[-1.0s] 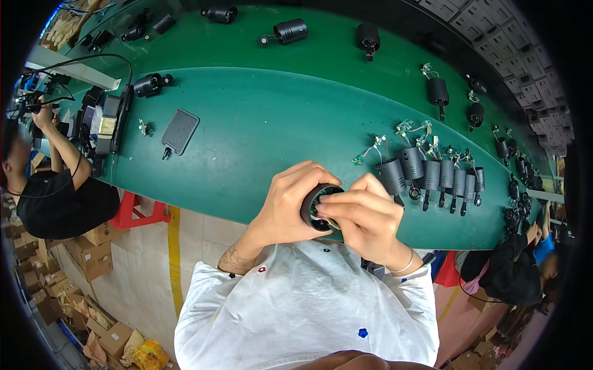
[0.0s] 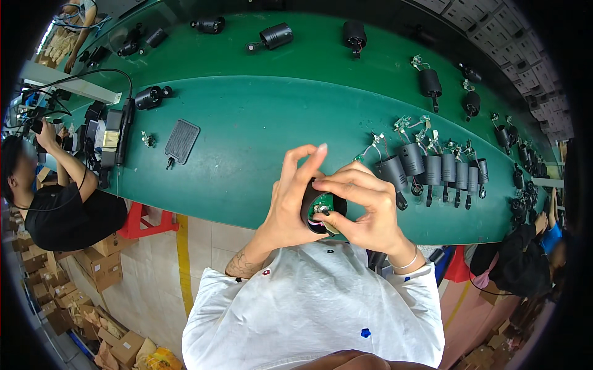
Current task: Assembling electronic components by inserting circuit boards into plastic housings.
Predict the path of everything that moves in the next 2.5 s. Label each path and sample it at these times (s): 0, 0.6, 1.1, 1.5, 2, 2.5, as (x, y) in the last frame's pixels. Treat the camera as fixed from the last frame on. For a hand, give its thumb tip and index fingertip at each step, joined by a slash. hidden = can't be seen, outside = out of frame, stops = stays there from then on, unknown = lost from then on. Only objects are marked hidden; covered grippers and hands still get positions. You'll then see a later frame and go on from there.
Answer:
left hand: (337, 213)/(325, 147) (335, 206)/(314, 147) (344, 217)/(341, 175) (347, 215)/(334, 187) (336, 202)/(319, 185) (332, 197)/(320, 186)
right hand: (323, 216)/(316, 189) (333, 221)/(338, 202) (329, 206)/(340, 199) (329, 220)/(334, 210) (312, 220)/(317, 212) (306, 221)/(335, 179)

